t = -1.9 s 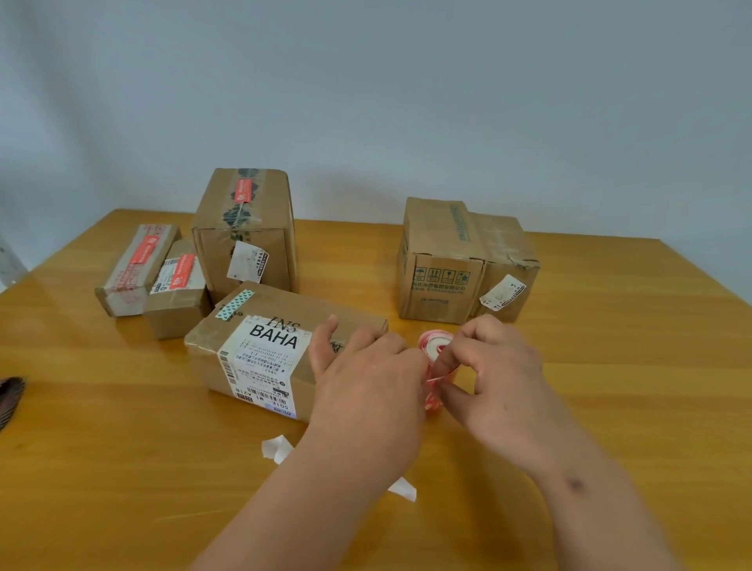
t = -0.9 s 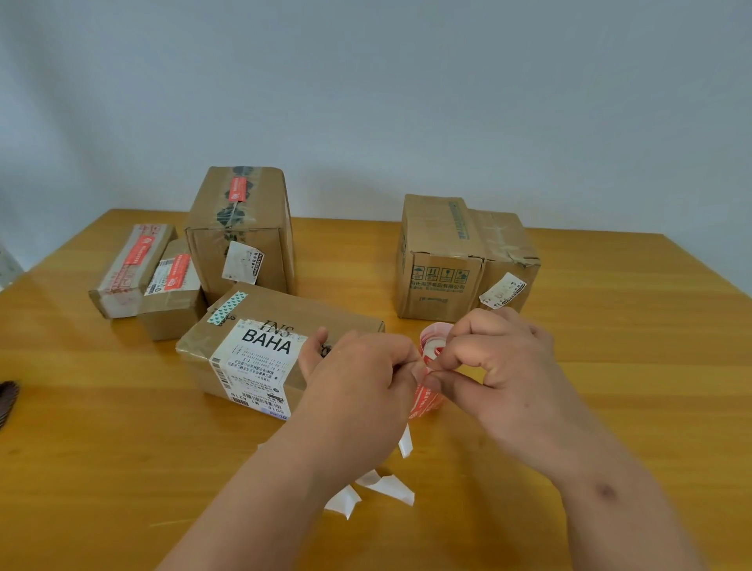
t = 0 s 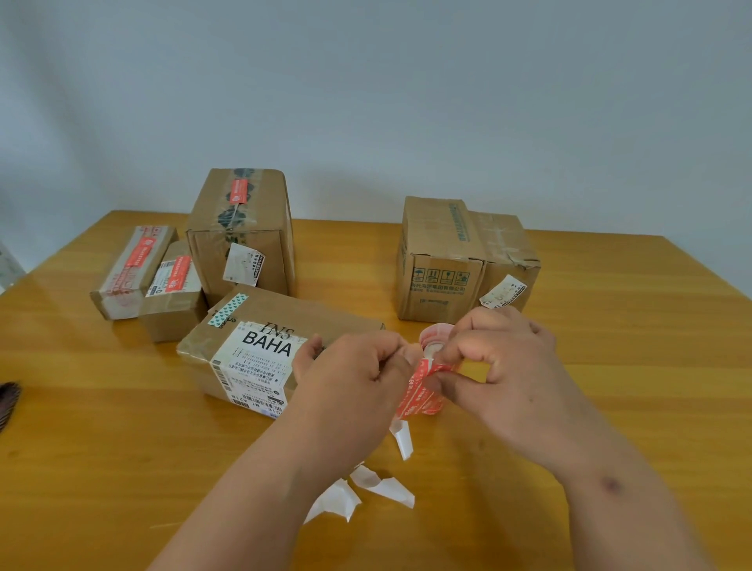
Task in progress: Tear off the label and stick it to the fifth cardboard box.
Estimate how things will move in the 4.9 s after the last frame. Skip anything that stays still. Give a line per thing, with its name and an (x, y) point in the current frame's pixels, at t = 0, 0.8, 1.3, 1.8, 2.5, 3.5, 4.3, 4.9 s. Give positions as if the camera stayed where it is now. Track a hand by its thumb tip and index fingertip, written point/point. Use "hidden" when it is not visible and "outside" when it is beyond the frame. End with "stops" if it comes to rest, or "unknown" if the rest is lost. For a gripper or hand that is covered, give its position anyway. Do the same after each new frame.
roll of red labels: (431, 363) (430, 364) (428, 376) (438, 377) (433, 379) (418, 381) stops
red label sticker: hidden (420, 367) (402, 369) (415, 365) (412, 350) (401, 346) (380, 357) (372, 381)
left hand: (423, 337)/(413, 384) (429, 350)/(409, 380) (404, 337)/(388, 370) (411, 347)/(400, 371) (407, 344)/(396, 364) (403, 348)/(403, 361) (389, 337)/(390, 326) (377, 339)/(382, 347)
right hand: (417, 383)/(426, 377) (412, 388)/(439, 391) (403, 395)/(424, 386) (400, 391)/(417, 374) (413, 396)/(430, 382) (422, 290)/(415, 312) (389, 333)/(375, 349) (382, 346)/(375, 367)

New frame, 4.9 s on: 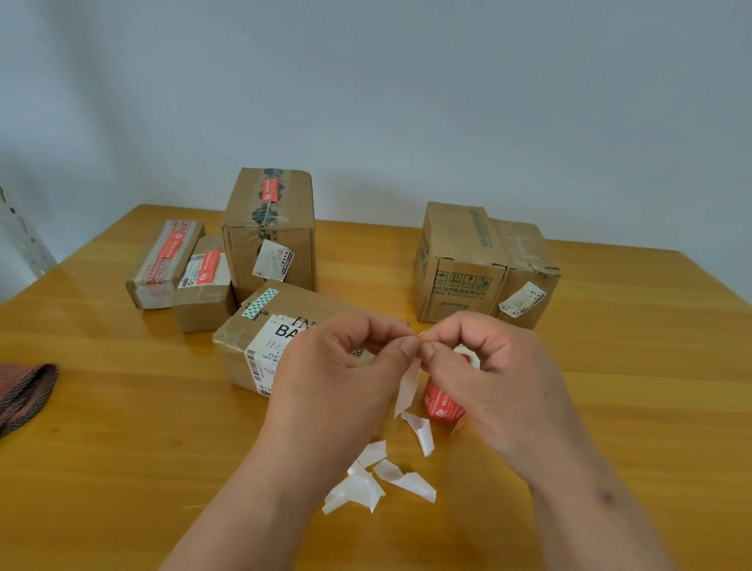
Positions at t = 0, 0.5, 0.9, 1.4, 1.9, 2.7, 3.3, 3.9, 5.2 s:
INS BAHA cardboard box: (276, 333) (276, 333) (276, 333) (276, 333) (276, 333) (276, 333) (276, 333) (276, 333) (294, 367)
red label sticker: (409, 374) (352, 309) (366, 324) (365, 362) (324, 350) (313, 323) (315, 328) (318, 327) hidden
white label backing strip: hidden (426, 382) (439, 386) (472, 481) stops
left hand: (414, 335)/(419, 343) (302, 276)/(324, 303) (334, 346)/(347, 344) (335, 364)/(346, 362) (321, 339)/(316, 349) (301, 300)/(296, 303) (300, 304)/(295, 306) (295, 305)/(308, 308) (242, 286)/(222, 315)
right hand: (418, 342)/(412, 361) (456, 369)/(463, 396) (425, 335)/(453, 373) (378, 313)/(366, 330) (337, 347)/(328, 342) (340, 309)/(332, 303) (339, 316)/(334, 309) (339, 315)/(344, 313) (303, 352)/(326, 303)

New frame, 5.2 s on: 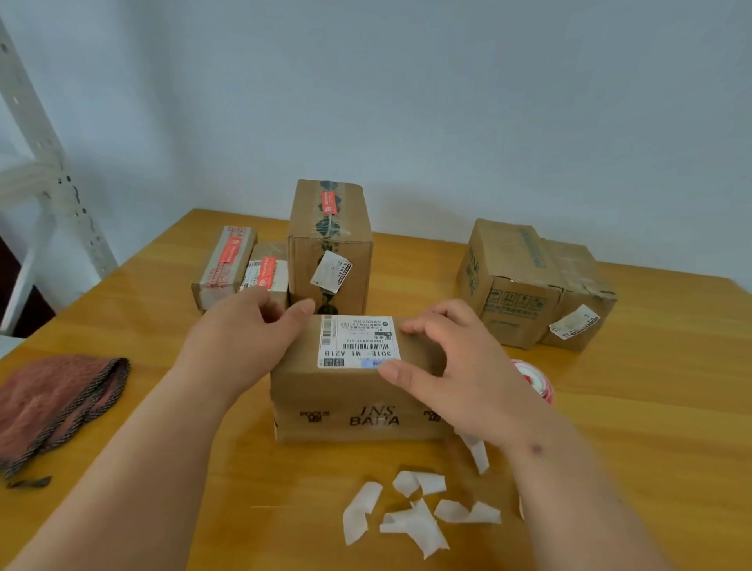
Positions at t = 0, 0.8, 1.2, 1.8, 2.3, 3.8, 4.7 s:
INS BAHA cardboard box: (358, 377) (371, 363) (350, 364) stops
roll of red labels: (533, 381) (533, 381) (525, 405) (544, 404) (546, 403) (536, 414) (538, 412)
left hand: (315, 296)/(291, 323) (369, 320)/(357, 285) (469, 384)/(479, 356) (503, 417)/(520, 434) (531, 410)/(527, 411) (514, 393)/(513, 417) (510, 386)/(513, 402)
right hand: (378, 364)/(393, 317) (521, 360)/(501, 353) (536, 423)/(534, 413) (514, 425)/(523, 420) (512, 425)/(520, 424) (505, 419)/(515, 421) (486, 420)/(502, 417)

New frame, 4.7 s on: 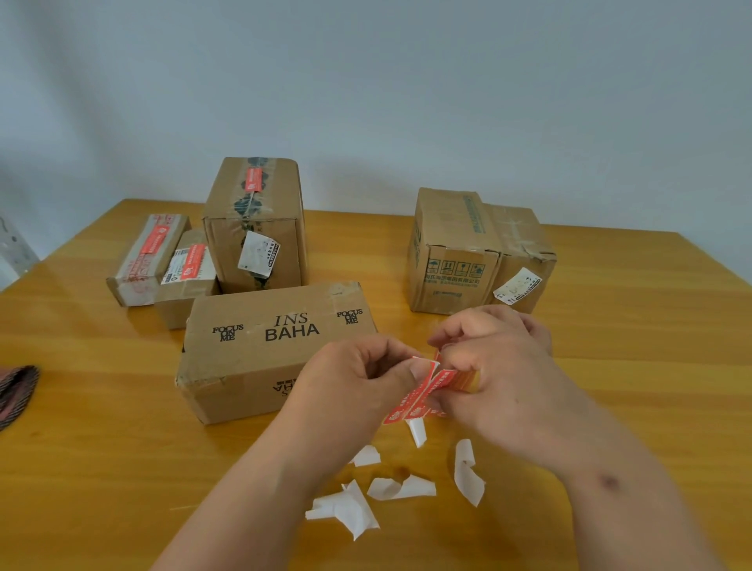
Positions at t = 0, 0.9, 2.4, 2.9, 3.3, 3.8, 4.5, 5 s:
red label sticker: (412, 391) (413, 385) (398, 363) (397, 359) (403, 377) (406, 368) (407, 372) (391, 375)
left hand: (427, 357)/(433, 373) (426, 359)/(428, 376) (402, 355)/(404, 370) (407, 358)/(405, 370) (405, 362)/(388, 345) (407, 354)/(414, 351) (407, 358)/(414, 357) (372, 336)/(383, 356)
right hand: (411, 394)/(428, 389) (408, 398)/(422, 391) (419, 412)/(429, 409) (428, 338)/(428, 335) (431, 328)/(428, 337) (412, 337)/(408, 362) (406, 346)/(407, 371) (406, 358)/(406, 378)

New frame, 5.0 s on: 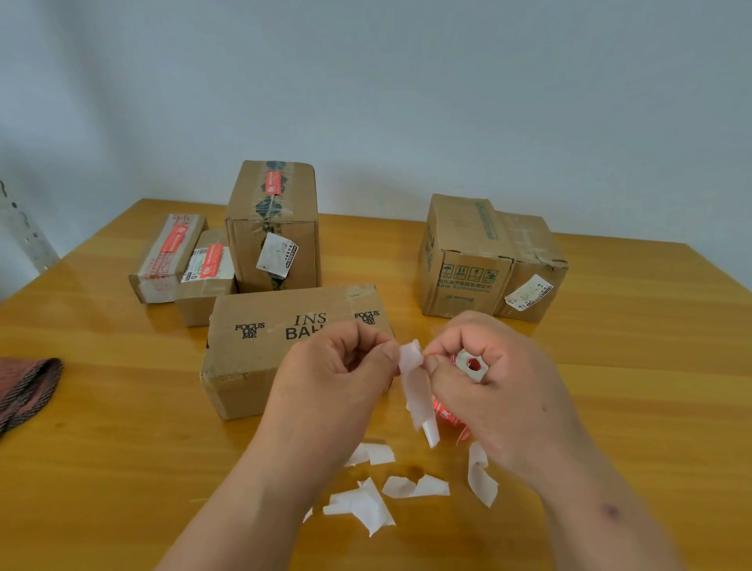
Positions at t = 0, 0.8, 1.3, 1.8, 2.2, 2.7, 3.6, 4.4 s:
red label sticker: (412, 374) (386, 317) (399, 347) (346, 344) (295, 309) (294, 307) (298, 319) (302, 322)
white label backing strip: (421, 383) (434, 458) stops
left hand: (394, 337)/(405, 356) (355, 318)/(362, 323) (368, 374)/(386, 369) (320, 339)/(319, 320) (274, 295)/(271, 311) (275, 290)/(275, 300) (273, 301)/(273, 290) (273, 293)/(261, 276)
right hand: (426, 358)/(427, 377) (421, 313)/(395, 344) (401, 322)/(400, 329) (374, 326)/(376, 328) (318, 288)/(325, 279) (321, 283)/(324, 295) (320, 300)/(316, 304) (329, 288)/(337, 281)

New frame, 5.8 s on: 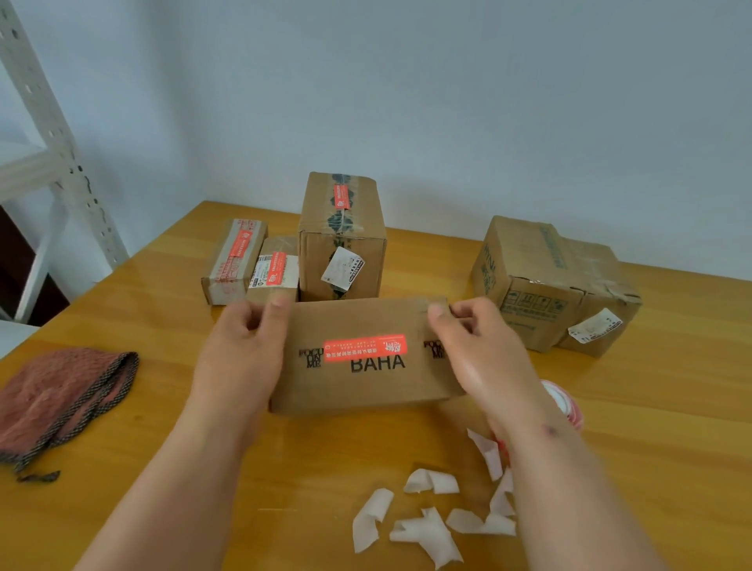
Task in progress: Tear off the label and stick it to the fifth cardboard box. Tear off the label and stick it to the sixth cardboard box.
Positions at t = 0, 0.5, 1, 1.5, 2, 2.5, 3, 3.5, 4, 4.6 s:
INS BAHA cardboard box: (367, 356) (371, 345) (375, 369) (393, 366) (441, 252) (403, 246) (409, 259) stops
roll of red labels: (562, 407) (562, 407) (562, 407) (562, 407) (562, 407) (562, 407) (562, 407) (541, 415) (538, 408) (534, 412)
red label sticker: hidden (376, 306) (377, 328) hidden hidden hidden hidden hidden hidden hidden
left hand: (280, 286)/(287, 308) (278, 328)/(285, 317) (298, 325)/(293, 319) (351, 265)/(359, 248) (434, 311)/(452, 266) (402, 315)/(392, 261) (429, 353)/(434, 320) (557, 443)/(547, 440) (562, 441)/(563, 455) (547, 421)/(555, 452)
right hand: (436, 299)/(441, 307) (467, 357)/(457, 318) (443, 357)/(448, 314) (401, 391)/(420, 329) (444, 292)/(462, 285) (415, 295)/(425, 238) (529, 344)/(520, 319) (606, 413)/(588, 397) (556, 451)/(575, 452) (540, 439)/(551, 445)

